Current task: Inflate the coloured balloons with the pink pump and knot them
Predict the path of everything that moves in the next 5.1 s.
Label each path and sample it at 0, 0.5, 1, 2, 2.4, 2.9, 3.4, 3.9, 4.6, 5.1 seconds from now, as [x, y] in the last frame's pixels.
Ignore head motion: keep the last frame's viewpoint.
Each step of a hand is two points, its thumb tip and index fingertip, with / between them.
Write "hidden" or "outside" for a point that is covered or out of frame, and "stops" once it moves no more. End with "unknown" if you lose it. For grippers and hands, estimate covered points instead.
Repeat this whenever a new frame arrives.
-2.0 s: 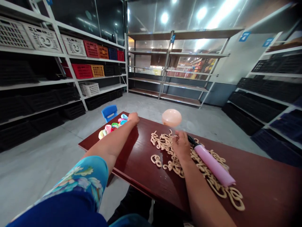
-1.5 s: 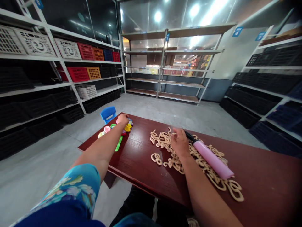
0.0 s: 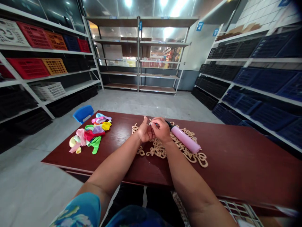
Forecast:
pink hand pump: [184, 138] [184, 138] [179, 136] [170, 142] [166, 140] [154, 131] [154, 131] [159, 131] [149, 127] [158, 121]
bright blue balloon: hidden [137, 122] [136, 122] [137, 124] [137, 124] [128, 125] [129, 123] [116, 117] [115, 119] [104, 96]
left hand: [145, 117]/[159, 126] [144, 121]/[144, 119] [142, 118]/[145, 119] [146, 122]/[145, 118] [147, 121]/[144, 119] [132, 114]/[135, 117] [131, 115]/[136, 120] [124, 113]/[127, 119] [123, 114]/[126, 120] [115, 92]/[119, 100]
right hand: [153, 123]/[151, 123] [154, 121]/[152, 121] [176, 139]/[182, 132] [175, 151]/[175, 139] [170, 148]/[171, 136] [159, 141]/[161, 130] [162, 139]/[163, 129] [168, 141]/[172, 132] [158, 133]/[160, 128] [165, 128]/[167, 124]

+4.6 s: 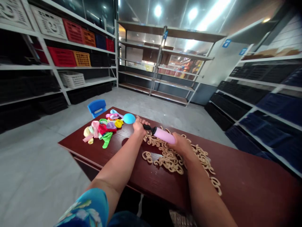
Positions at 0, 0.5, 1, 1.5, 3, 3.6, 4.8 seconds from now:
pink hand pump: [162, 134] [172, 131] [166, 131] [170, 129] [166, 129] [168, 130] [166, 131]
bright blue balloon: [129, 119] [126, 95] [136, 101] [121, 93] [135, 98] [124, 96] [131, 102]
left hand: [138, 115]/[140, 122] [136, 93]/[139, 102] [146, 100]/[148, 110] [135, 92]/[137, 102] [150, 101]/[150, 110] [142, 97]/[142, 106] [148, 104]/[148, 113]
right hand: [169, 143]/[172, 138] [177, 139]/[179, 135] [168, 138]/[174, 135] [177, 137]/[179, 133] [171, 138]/[175, 134] [175, 137]/[178, 133] [171, 137]/[174, 132]

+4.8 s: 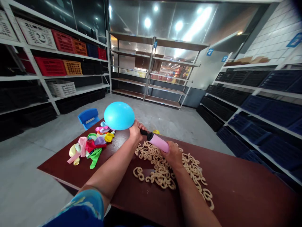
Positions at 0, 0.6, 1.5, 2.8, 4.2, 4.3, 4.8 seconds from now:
bright blue balloon: [119, 116] [107, 113] [106, 115] [111, 114] [106, 111] [112, 113] [103, 93]
left hand: [137, 117]/[138, 126] [128, 114]/[128, 122] [128, 116]/[128, 123] [132, 117]/[132, 125] [131, 115]/[131, 123] [135, 118]/[135, 127] [128, 103]/[128, 114]

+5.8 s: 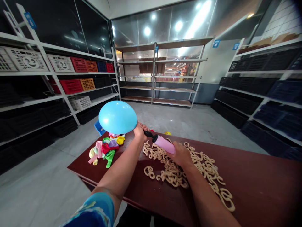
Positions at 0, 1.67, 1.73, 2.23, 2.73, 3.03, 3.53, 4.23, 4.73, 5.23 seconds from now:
pink hand pump: [162, 143] [190, 161] [196, 161] [198, 170] stops
bright blue balloon: [118, 117] [119, 124] [123, 121] [158, 125] [192, 134] [203, 134] [175, 120] [160, 123] [160, 117] [164, 124]
left hand: [141, 121]/[141, 128] [142, 130]/[141, 135] [143, 132]/[141, 136] unknown
right hand: [169, 152]/[172, 146] [172, 150]/[173, 144] [177, 150]/[180, 145] [163, 152]/[164, 142] [169, 149]/[166, 144] [174, 145]/[173, 141] unknown

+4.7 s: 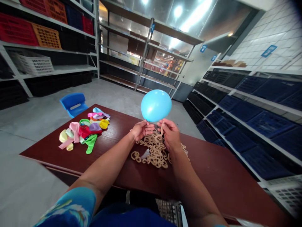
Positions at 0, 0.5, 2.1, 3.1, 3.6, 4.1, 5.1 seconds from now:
bright blue balloon: [156, 105] [157, 113] [164, 110] [153, 116] [155, 114] [156, 111] [153, 113]
left hand: [147, 121]/[149, 125] [153, 125]/[153, 128] [154, 127]/[151, 129] [149, 127]/[149, 132] [153, 127]/[152, 132] [150, 124]/[150, 130] [155, 131]/[153, 137]
right hand: [163, 124]/[164, 121] [155, 124]/[155, 121] [155, 128]/[153, 129] [151, 128]/[151, 129] [155, 128]/[155, 130] [156, 127]/[154, 127] unknown

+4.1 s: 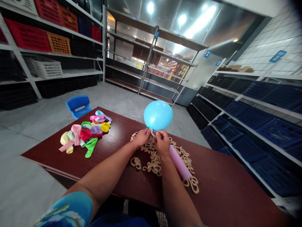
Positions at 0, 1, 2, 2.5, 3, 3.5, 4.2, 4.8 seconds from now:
bright blue balloon: [158, 115] [155, 118] [155, 115] [152, 122] hidden hidden hidden hidden
lavender balloon: [107, 118] [107, 118] [107, 118] [107, 118] [109, 113] [111, 108] [148, 145] [146, 141]
left hand: [151, 129]/[152, 135] [157, 137]/[154, 142] [157, 128]/[152, 130] [120, 119]/[119, 116] [108, 120]/[107, 119] [113, 105]/[112, 104] [149, 152]/[148, 151] [141, 134]/[157, 147]

